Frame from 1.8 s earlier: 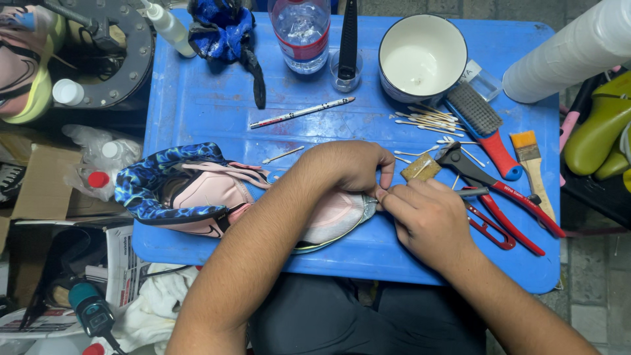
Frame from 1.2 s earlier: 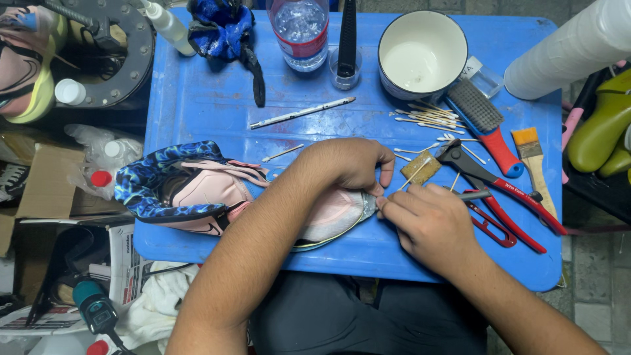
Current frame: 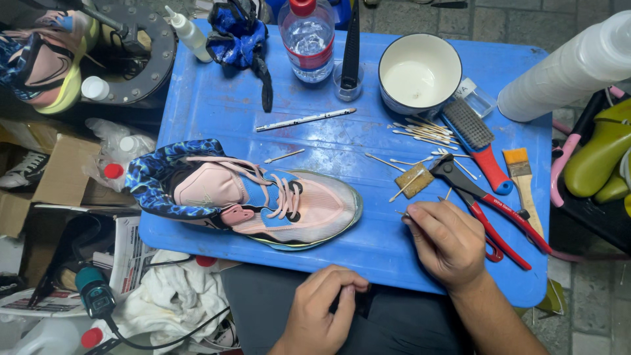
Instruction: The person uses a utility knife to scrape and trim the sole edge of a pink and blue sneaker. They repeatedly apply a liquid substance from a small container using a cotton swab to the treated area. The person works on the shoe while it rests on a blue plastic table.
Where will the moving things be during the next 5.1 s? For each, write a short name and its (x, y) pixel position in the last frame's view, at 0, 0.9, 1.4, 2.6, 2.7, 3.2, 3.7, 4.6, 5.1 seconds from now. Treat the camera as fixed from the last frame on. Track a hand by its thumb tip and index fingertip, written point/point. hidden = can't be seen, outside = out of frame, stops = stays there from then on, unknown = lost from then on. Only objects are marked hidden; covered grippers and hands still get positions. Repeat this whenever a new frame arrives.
pink and blue sneaker: (250, 200) (250, 200) (250, 200) (264, 191) (264, 188) (284, 176) (279, 165) (292, 162) (288, 159)
gray and red utility knife: (407, 215) (415, 215) (416, 206) (343, 204) (348, 203) (337, 212) (349, 226) (357, 221) (383, 207)
left hand: (348, 284)/(355, 279) (372, 236)/(360, 231) (213, 208)/(150, 201) (257, 161)/(226, 122) (238, 192)/(211, 179) (297, 276)/(316, 265) (310, 248)/(323, 236) (338, 300)/(348, 291) (335, 209)/(338, 201)
right hand: (404, 217)/(412, 206) (409, 216)/(420, 208) (411, 210)/(419, 200) (349, 212)/(338, 195) (353, 211)/(344, 200) (311, 223)/(312, 219) (316, 216)/(318, 220) (327, 221)/(329, 213) (363, 230)/(370, 224)

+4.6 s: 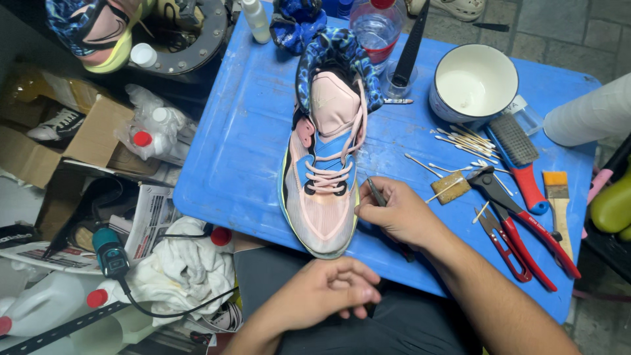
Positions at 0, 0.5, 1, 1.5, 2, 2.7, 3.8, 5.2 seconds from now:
pink and blue sneaker: (329, 148) (326, 145) (324, 151) (304, 160) (291, 176) (286, 189) (287, 182) (286, 181)
gray and red utility knife: (386, 215) (417, 203) (479, 215) (502, 236) (474, 217) (441, 185) (444, 205) (455, 231)
left hand: (366, 286)/(374, 280) (378, 195)/(380, 188) (376, 226)/(381, 220) (366, 219)/(365, 202) (365, 199)/(368, 198) (375, 206)/(371, 197) (380, 214)/(370, 202) (378, 219)/(371, 206)
right hand: (357, 211)/(358, 204) (395, 223)/(401, 218) (482, 217)/(477, 189) (475, 223)/(471, 195) (434, 216)/(420, 212) (408, 207)/(413, 187) (408, 217)/(416, 204) (403, 229)/(408, 221)

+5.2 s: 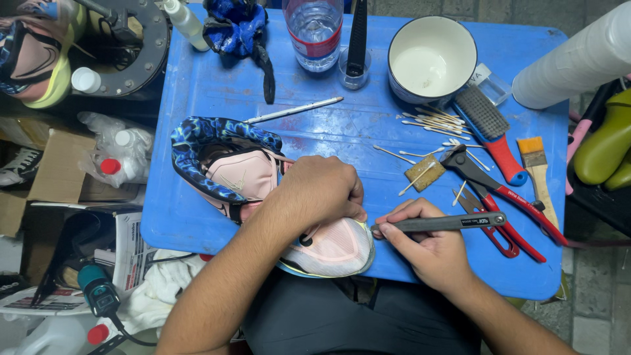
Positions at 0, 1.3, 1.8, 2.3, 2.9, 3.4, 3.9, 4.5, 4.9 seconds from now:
gray and red utility knife: (440, 224) (427, 209) (427, 215) (431, 222) (432, 218) (429, 213) (434, 223) (431, 207) (417, 189)
right hand: (387, 229)/(391, 220) (382, 230)/(379, 221) (381, 233)/(382, 228) (384, 236)/(383, 233) (385, 231)/(386, 228) (384, 228)/(384, 225) (389, 238)/(388, 235) (388, 221)/(390, 207) (399, 191)/(394, 183)

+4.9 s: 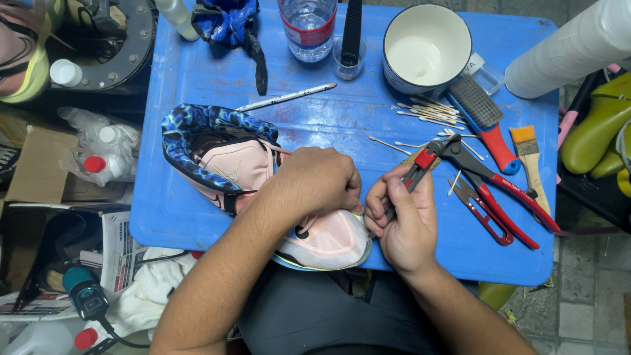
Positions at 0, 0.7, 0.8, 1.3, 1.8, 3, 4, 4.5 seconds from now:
gray and red utility knife: (411, 179) (398, 185) (394, 186) (408, 180) (408, 182) (442, 208) (412, 226) (415, 235)
left hand: (353, 212)/(345, 201) (356, 214)/(348, 200) (355, 208)/(348, 198) (356, 215)/(346, 203) (357, 216)/(347, 202) (341, 282)/(363, 228) (371, 241)/(364, 210) (372, 220)/(352, 217)
right hand: (394, 182)/(388, 174) (409, 175)/(375, 172) (403, 177)/(375, 178) (430, 171)/(398, 185) (420, 171)/(395, 187) (446, 216)/(447, 202) (426, 217)/(429, 207) (442, 126)/(442, 122)

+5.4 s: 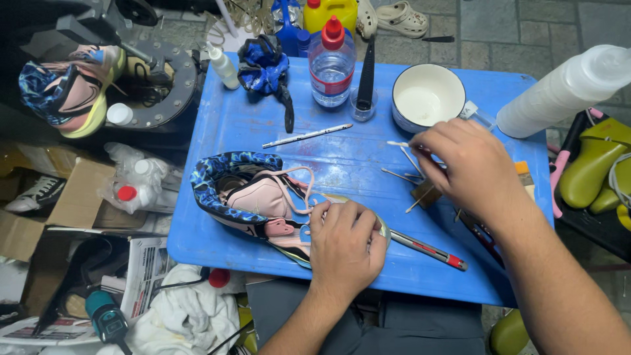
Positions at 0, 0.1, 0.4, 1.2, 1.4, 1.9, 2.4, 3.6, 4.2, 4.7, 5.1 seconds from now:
cotton swab: (404, 145) (389, 116) (360, 99) (358, 103) (358, 103) (387, 201) (384, 219) hidden (393, 172) hidden hidden
right hand: (418, 156)/(421, 145) (406, 124)/(407, 117) (376, 96)/(373, 96) (369, 102)/(363, 103) (370, 103)/(364, 102) (398, 205)/(397, 193) (401, 230)/(397, 221) (371, 104)/(367, 104) (408, 186)/(412, 178) (399, 222)/(400, 218) (393, 221)/(397, 216)

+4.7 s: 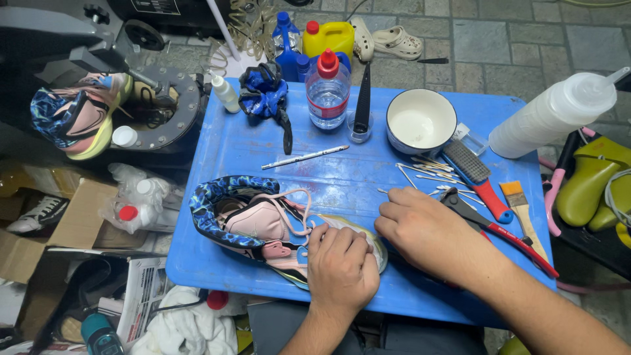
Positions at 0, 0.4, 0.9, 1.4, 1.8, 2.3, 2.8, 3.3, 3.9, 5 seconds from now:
cotton swab: hidden hidden hidden hidden (395, 229) (385, 245) (382, 243) (384, 236) (387, 226) (377, 205)
right hand: (390, 240)/(392, 236) (384, 239)/(389, 235) (362, 127)/(364, 124) (364, 132)/(362, 132) (403, 235)/(406, 228) (391, 250)/(396, 246) (389, 240)/(391, 235) (360, 126)/(359, 124) (392, 228)/(399, 222) (382, 206)/(386, 200)

